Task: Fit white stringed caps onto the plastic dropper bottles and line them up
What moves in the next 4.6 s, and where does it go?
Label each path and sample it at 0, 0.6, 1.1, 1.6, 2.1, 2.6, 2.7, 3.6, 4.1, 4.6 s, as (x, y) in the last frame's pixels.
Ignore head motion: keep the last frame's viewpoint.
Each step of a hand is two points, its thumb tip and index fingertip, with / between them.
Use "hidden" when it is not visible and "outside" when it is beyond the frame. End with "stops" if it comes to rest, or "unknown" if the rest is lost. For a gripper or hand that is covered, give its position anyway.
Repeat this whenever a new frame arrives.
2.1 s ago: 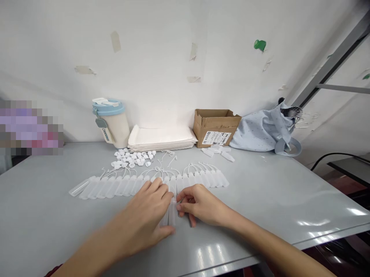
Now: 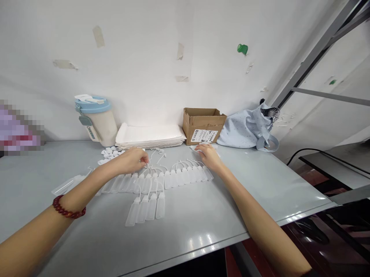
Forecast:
translucent plastic dropper bottle: (196, 148) (195, 148) (164, 170) (164, 173) (164, 172) (166, 172) (166, 172) (168, 174) (168, 180) (169, 201)
white stringed cap: (148, 162) (148, 162) (154, 166) (160, 168) (162, 167) (165, 164) (166, 163) (168, 167) (168, 171) (170, 188)
left hand: (144, 164)/(146, 167) (147, 164)/(145, 167) (152, 167)/(153, 169) (157, 173)/(158, 171) (159, 174)/(163, 168) (160, 177)/(164, 165) (160, 177)/(165, 165) (161, 180)/(166, 170) (171, 188)/(169, 171) (170, 212)/(172, 194)
right hand: (200, 152)/(194, 151) (199, 151)/(193, 153) (170, 175)/(173, 174) (167, 178)/(172, 178) (165, 180)/(173, 178) (165, 179)/(174, 172) (165, 179)/(174, 173) (164, 181)/(166, 169) (162, 184)/(167, 176) (175, 186)/(178, 198)

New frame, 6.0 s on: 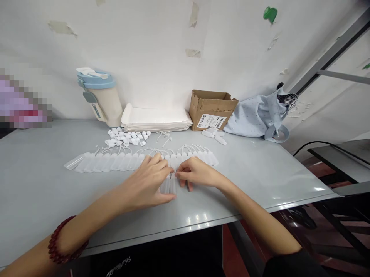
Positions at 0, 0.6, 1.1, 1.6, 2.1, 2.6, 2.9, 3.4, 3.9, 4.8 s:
translucent plastic dropper bottle: (208, 134) (208, 134) (208, 134) (208, 134) (208, 133) (211, 138) (194, 141) (178, 154) stops
white stringed cap: hidden hidden hidden (170, 138) (168, 141) (165, 147) (171, 153) stops
left hand: (174, 194)/(171, 180) (176, 194)/(172, 176) (158, 147)/(158, 150) (167, 137)/(170, 137) (169, 133)/(171, 138) (167, 146)/(165, 146) (174, 152)/(171, 151) stops
right hand: (179, 176)/(180, 183) (179, 174)/(183, 183) (198, 145)/(198, 151) (215, 136)/(209, 130) (209, 138)/(203, 138) (208, 137)/(202, 130) (189, 142)/(189, 139) (175, 160)/(175, 153) stops

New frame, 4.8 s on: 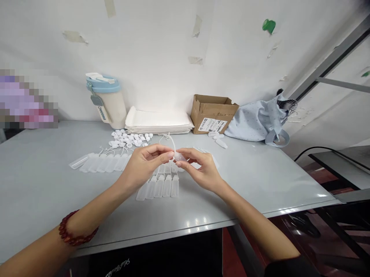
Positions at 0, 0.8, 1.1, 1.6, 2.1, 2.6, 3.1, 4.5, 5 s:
translucent plastic dropper bottle: (180, 158) (182, 159) (182, 163) (184, 183) (182, 184) stops
white stringed cap: (175, 155) (180, 151) (180, 154) (184, 173) (183, 175) stops
translucent plastic dropper bottle: (221, 143) (221, 143) (221, 143) (221, 143) (221, 143) (221, 143) (221, 143) (220, 140) (219, 136)
left hand: (175, 153)/(175, 155) (181, 167)/(182, 149) (180, 169)/(183, 152) (182, 190)/(186, 175) (181, 192)/(184, 178) (181, 192)/(181, 179) (181, 194)/(180, 180) (164, 140)/(164, 141) (170, 136)/(167, 139)
right hand: (177, 163)/(175, 154) (181, 155)/(179, 151) (181, 156)/(177, 156) (186, 188)/(186, 184) (185, 185)/(189, 186) (185, 182)/(189, 185) (184, 182)/(191, 185) (220, 144)/(216, 138) (213, 137)/(214, 134)

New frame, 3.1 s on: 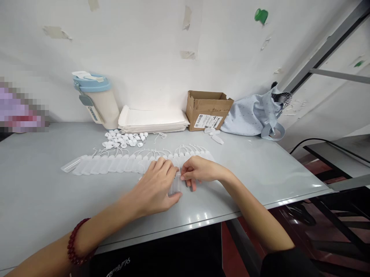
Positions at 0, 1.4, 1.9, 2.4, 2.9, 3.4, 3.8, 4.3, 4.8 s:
translucent plastic dropper bottle: (218, 139) (216, 137) (213, 132) (199, 136) (187, 143) (187, 145) (182, 151) (179, 152) (186, 150)
white stringed cap: hidden (161, 134) (164, 133) (164, 134) (175, 139) (179, 141) (176, 147) (175, 147) (181, 143)
left hand: (178, 191)/(177, 178) (159, 139)/(160, 140) (165, 134)/(163, 137) (167, 134)/(161, 140) (177, 140)/(175, 144) (176, 145)/(181, 143) (173, 151)/(178, 149) (171, 152)/(178, 149) (167, 149)/(167, 132)
right hand: (181, 180)/(187, 183) (216, 140)/(212, 135) (208, 133)/(210, 130) (197, 139)/(208, 143) (185, 147)/(190, 145) (184, 151)/(185, 141) (179, 159)/(175, 144) (178, 160)/(177, 148) (183, 153)/(182, 144)

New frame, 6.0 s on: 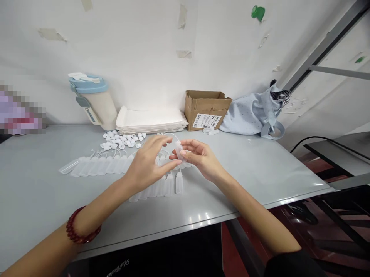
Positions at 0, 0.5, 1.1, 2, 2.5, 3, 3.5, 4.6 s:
translucent plastic dropper bottle: (180, 152) (179, 155) (187, 179) (184, 182) stops
white stringed cap: (177, 144) (178, 146) (186, 169) (182, 173) stops
left hand: (179, 159)/(176, 141) (179, 163)/(179, 149) (187, 186)/(187, 173) (183, 188)/(182, 178) (182, 189)/(181, 177) (182, 186)/(178, 172) (150, 143)/(150, 145) (153, 145)/(151, 146)
right hand: (180, 151)/(178, 145) (178, 152)/(179, 148) (188, 171)/(192, 176) (187, 177)/(190, 181) (187, 178)/(189, 182) (188, 177)/(190, 181) (208, 136)/(205, 135) (218, 137)/(211, 133)

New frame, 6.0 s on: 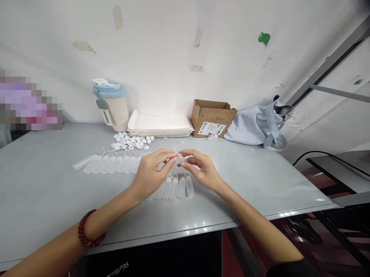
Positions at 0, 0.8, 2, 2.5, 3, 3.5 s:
translucent plastic dropper bottle: (182, 158) (182, 160) (187, 163) (188, 167) (189, 170) (199, 183)
white stringed cap: (178, 155) (178, 156) (183, 153) (183, 157) (186, 160) (195, 174)
left hand: (176, 159)/(180, 160) (180, 159)/(175, 157) (186, 172)/(186, 152) (185, 173)/(187, 156) (188, 178)/(188, 159) (197, 192)/(195, 175)
right hand: (182, 164)/(178, 154) (181, 165)/(179, 157) (188, 159)/(181, 156) (186, 161)/(179, 160) (185, 161)/(182, 164) (194, 178)/(198, 184)

